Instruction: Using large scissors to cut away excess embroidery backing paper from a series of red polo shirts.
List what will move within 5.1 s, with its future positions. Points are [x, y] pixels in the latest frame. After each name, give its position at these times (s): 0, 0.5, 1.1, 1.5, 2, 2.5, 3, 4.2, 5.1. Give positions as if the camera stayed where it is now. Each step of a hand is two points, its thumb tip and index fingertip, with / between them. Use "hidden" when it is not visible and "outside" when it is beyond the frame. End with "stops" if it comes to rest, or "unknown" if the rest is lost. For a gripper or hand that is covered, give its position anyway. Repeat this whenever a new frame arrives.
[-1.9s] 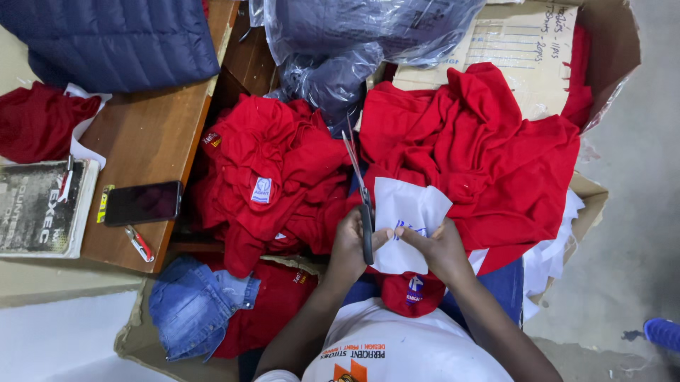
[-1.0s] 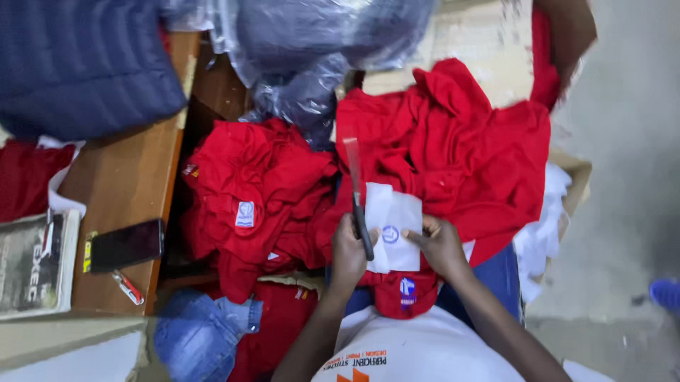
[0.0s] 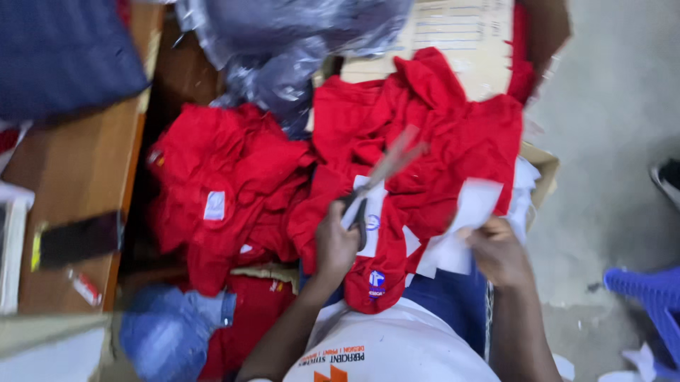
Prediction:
large black-handled scissors: [363, 191] [410, 191] [351, 158] [375, 175] [283, 221] [292, 215] [338, 200] [328, 282] [336, 254]
red polo shirt: [361, 239] [373, 225] [369, 235] [357, 233] [367, 239] [347, 228] [343, 224] [324, 220] [319, 216]
white backing paper piece: [463, 225] [515, 224] hidden hidden hidden hidden hidden hidden hidden
white backing paper piece: [368, 215] [381, 190] [375, 216] [373, 224] [350, 216] [337, 198] [366, 201] [361, 189] [356, 208]
left hand: [361, 225]/[349, 209] [410, 218]/[398, 200] [366, 193]/[352, 169] [374, 202]/[368, 185] [334, 231]/[320, 221] [327, 226]/[310, 219] [345, 231]/[331, 223] [321, 317]/[315, 317] [336, 292]/[331, 281]
right hand: [458, 231]/[461, 218] [521, 219]/[527, 218] [515, 206]/[504, 209] [380, 240]/[389, 220] [375, 207]/[379, 197] [349, 206]/[352, 195] [360, 208]/[363, 210] [359, 201]/[361, 219] [354, 222]/[351, 236]

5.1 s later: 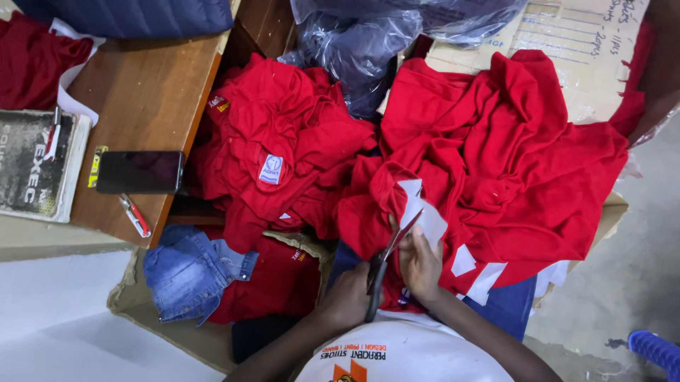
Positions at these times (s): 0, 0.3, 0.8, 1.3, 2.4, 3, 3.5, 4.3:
large black-handled scissors: [386, 254] [388, 253] [367, 200] [379, 183] [381, 198] [356, 191] [378, 276] [376, 273]
red polo shirt: [382, 212] [379, 213] [399, 223] [411, 238] [417, 244] [414, 238] [405, 228] [391, 230]
white backing paper piece: [424, 215] [420, 228] [365, 270] [460, 237] [450, 237] [465, 246] [451, 258] [421, 273]
left hand: [378, 293]/[373, 279] [383, 291]/[376, 284] [356, 235]/[346, 220] [409, 232]/[398, 209] [406, 237]/[389, 212] [390, 235]/[376, 217] [371, 305]/[358, 298] [361, 316]/[354, 300]
right hand: [417, 229]/[412, 243] [413, 239]/[405, 254] [371, 280]/[367, 267] [450, 222]/[441, 225] [464, 250]/[469, 239] [455, 241]/[450, 253] [459, 239]/[446, 245] [426, 262]/[414, 268]

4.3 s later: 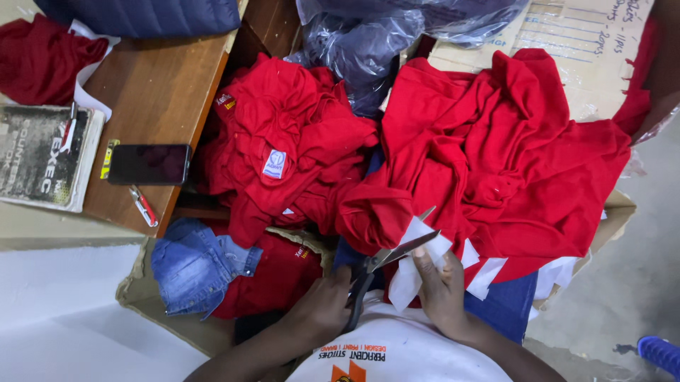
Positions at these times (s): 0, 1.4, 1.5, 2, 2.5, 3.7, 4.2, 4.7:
large black-handled scissors: [374, 262] [357, 184] [323, 168] [190, 163] [173, 178] [306, 141] [244, 84] [379, 182]
red polo shirt: [388, 218] [407, 219] [399, 217] [358, 197] [346, 188] [301, 160] [286, 137] [295, 143]
red polo shirt: hidden hidden hidden [438, 259] [438, 259] [425, 234] [408, 220] [435, 236]
white backing paper piece: hidden hidden hidden [497, 263] [497, 263] [497, 263] [497, 263] [485, 242]
left hand: [359, 303]/[352, 288] [354, 212]/[349, 204] [345, 205]/[336, 195] [264, 201]/[255, 185] [249, 203]/[246, 181] [285, 154]/[275, 144] [243, 127]/[212, 108] [378, 218]/[385, 223]
right hand: [421, 249]/[410, 256] [585, 246]/[586, 246] [602, 236]/[596, 234] [524, 180]/[534, 152] [449, 216]/[440, 170] [391, 197]/[402, 177] [423, 190]/[425, 188] [466, 254]/[488, 240]

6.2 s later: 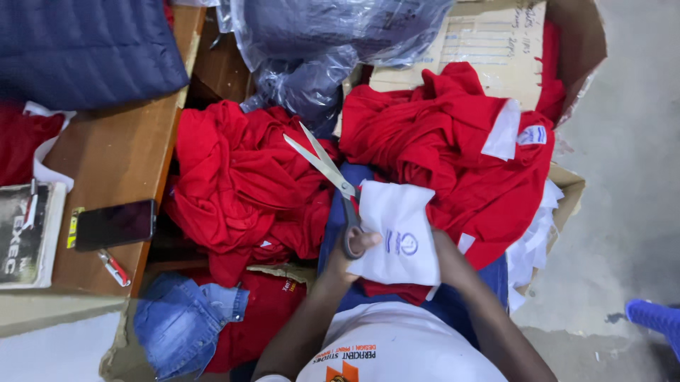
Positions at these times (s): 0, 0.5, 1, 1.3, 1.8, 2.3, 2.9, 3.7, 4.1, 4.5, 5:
large black-handled scissors: [346, 189] [351, 206] [397, 230] [372, 205] [376, 206] [339, 316] [349, 287] [352, 276] [348, 286] [352, 286] [356, 290]
red polo shirt: [398, 271] [394, 267] [385, 230] [387, 234] [390, 242] [377, 234] [371, 223] [377, 220] [378, 224] [375, 221] [372, 223]
white backing paper piece: [395, 233] [406, 227] [424, 241] [435, 222] [432, 220] [423, 214] [406, 239] [409, 252] [415, 262] [419, 260] [411, 273]
left hand: [388, 239]/[386, 226] [375, 243]/[360, 229] [412, 269]/[402, 251] [400, 241]/[387, 229] [385, 236]/[372, 230] [312, 350]/[314, 344] [328, 323]/[325, 311] [327, 308]/[324, 301] [300, 305]/[305, 300] [332, 321]/[335, 304] [335, 331]/[327, 321]
right hand: [433, 226]/[416, 226] [428, 227]/[446, 216] [416, 245]/[408, 246] [435, 224]/[425, 219] [427, 231]/[425, 234] [417, 225]/[424, 236] [388, 260]/[394, 274] [398, 262]/[404, 275] [408, 256]/[417, 262] [412, 256]/[408, 235] [401, 276]/[406, 240]

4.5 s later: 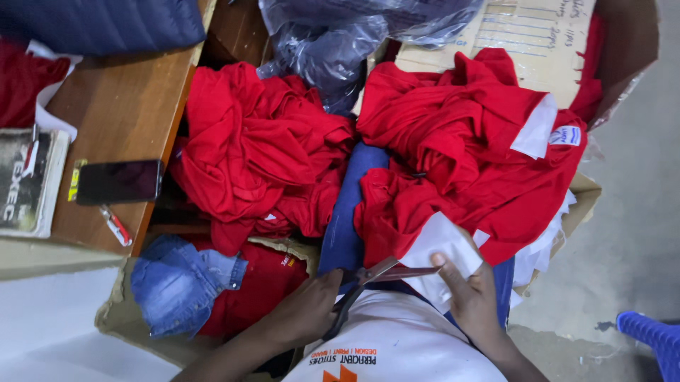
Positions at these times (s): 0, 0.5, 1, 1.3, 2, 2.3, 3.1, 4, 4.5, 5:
large black-handled scissors: [364, 276] [369, 280] [374, 279] [371, 275] [373, 287] [366, 284] [370, 282] [356, 293] [370, 285] [401, 181]
white backing paper piece: [441, 258] [431, 271] [423, 278] [433, 276] [456, 257] [427, 262] [426, 285] [419, 275] [419, 290] [569, 236]
left hand: [341, 309]/[345, 293] [344, 320]/[336, 308] [345, 315]/[342, 304] [323, 296]/[330, 290] [341, 319]/[339, 306] [343, 322]/[340, 306] [328, 299]/[329, 293] [330, 331]/[325, 320] [338, 318]/[335, 313] [413, 216]/[387, 181]
right hand: [437, 254]/[434, 231] [423, 273]/[429, 236] [414, 285]/[409, 257] [432, 278]/[426, 249] [460, 254]/[461, 266] [419, 271]/[419, 277] [438, 271]/[427, 258] [413, 280]/[413, 285] [405, 291]/[431, 302] [566, 226]/[574, 233]

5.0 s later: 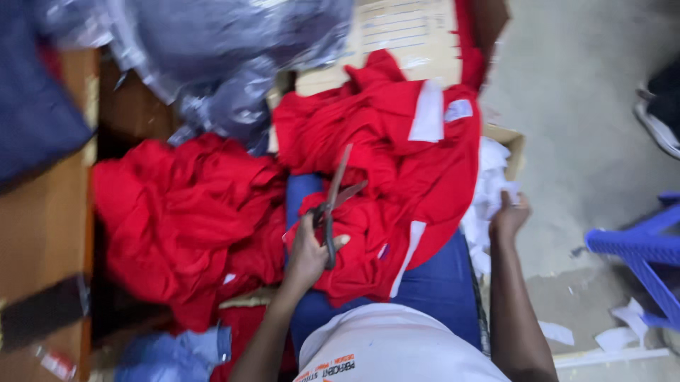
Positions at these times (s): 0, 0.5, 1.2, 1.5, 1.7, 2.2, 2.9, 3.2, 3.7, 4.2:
large black-handled scissors: [328, 207] [272, 211] [116, 305] [253, 248] [220, 265] [141, 141] [161, 143] [326, 232] [340, 223] [314, 221]
red polo shirt: [345, 244] [333, 243] [244, 266] [293, 264] [200, 241] [198, 206] [188, 201] [184, 216] stops
red polo shirt: [425, 223] [425, 223] [425, 223] [425, 223] [425, 223] [425, 223] [351, 250] [377, 256] [370, 264] [374, 284]
white backing paper piece: [409, 253] [409, 253] [409, 253] [409, 253] [409, 253] [409, 253] [402, 263] [410, 268] [358, 268] [357, 262]
left hand: [349, 237]/[318, 210] [296, 234]/[282, 222] [267, 269]/[238, 245] [274, 275]/[249, 256] [202, 266]/[180, 272] [144, 173]/[114, 161] [154, 162]/[140, 164] [336, 258]/[337, 234] [366, 258]/[353, 242] [349, 263]/[348, 241]
right hand: [502, 189]/[511, 193] [500, 184]/[502, 181] [280, 224]/[271, 211] [295, 232]/[294, 206] [301, 240]/[301, 214] [289, 255]/[286, 246] [420, 238]/[409, 226] [412, 245]/[418, 239] [375, 263]/[363, 255] [393, 231]/[373, 235]

